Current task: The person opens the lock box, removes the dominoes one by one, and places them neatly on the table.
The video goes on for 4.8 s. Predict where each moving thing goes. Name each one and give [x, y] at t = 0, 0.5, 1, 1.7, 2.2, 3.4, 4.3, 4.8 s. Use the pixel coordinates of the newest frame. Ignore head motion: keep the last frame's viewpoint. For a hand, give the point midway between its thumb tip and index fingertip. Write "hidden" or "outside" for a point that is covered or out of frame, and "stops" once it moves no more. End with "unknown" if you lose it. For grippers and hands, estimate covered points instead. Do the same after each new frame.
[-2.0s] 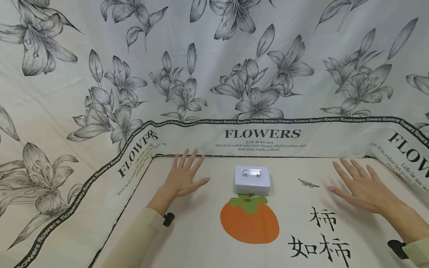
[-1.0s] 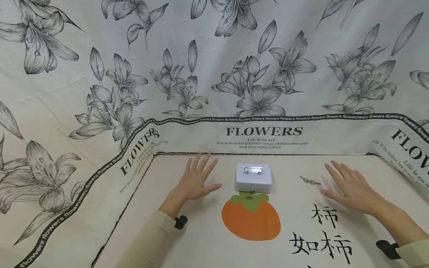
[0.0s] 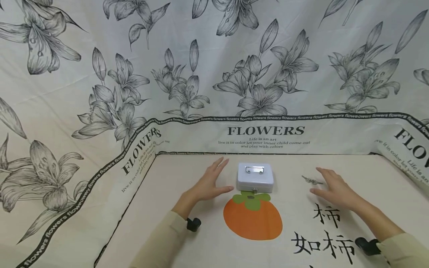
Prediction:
small keys on a ring: [312, 181] [312, 181] [312, 181] [308, 179] [306, 179] [306, 177] [289, 182] [278, 188]
left hand: [238, 172] [242, 173] [245, 174] [249, 177] [250, 177] stops
right hand: [319, 178] [317, 178] [317, 179] [317, 180] [316, 180] [313, 179] [296, 185] [285, 191]

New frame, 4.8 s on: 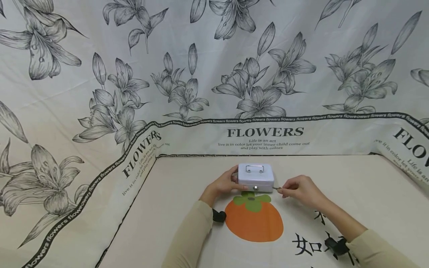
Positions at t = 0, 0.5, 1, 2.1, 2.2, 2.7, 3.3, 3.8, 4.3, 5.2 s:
small keys on a ring: [278, 189] [270, 190] [263, 192] [259, 190] [258, 189] stops
right hand: [285, 192] [278, 191] [271, 194] [269, 194] [269, 194] [269, 193] [267, 193] [263, 193] stops

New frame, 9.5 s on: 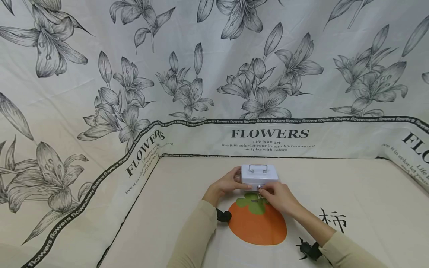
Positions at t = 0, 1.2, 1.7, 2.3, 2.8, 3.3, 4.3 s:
right hand: [265, 192] [266, 193] [266, 194] [269, 195] [276, 189] [278, 183] [275, 177]

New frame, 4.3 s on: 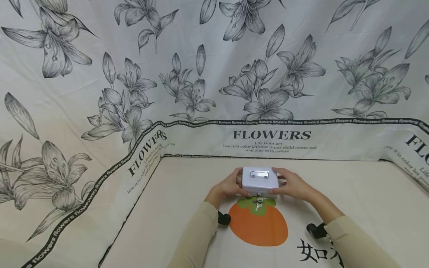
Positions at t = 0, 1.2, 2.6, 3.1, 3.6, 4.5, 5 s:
right hand: [276, 179] [276, 178] [276, 166] [275, 163] [275, 159] [278, 158] [279, 156]

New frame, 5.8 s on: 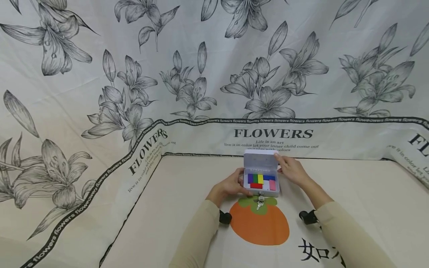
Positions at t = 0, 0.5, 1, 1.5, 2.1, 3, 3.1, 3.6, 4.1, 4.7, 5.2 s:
right hand: [281, 157] [282, 159] [282, 164] [276, 170] [269, 178] [265, 181] [265, 181] [264, 183] [264, 185] [263, 183] [264, 178]

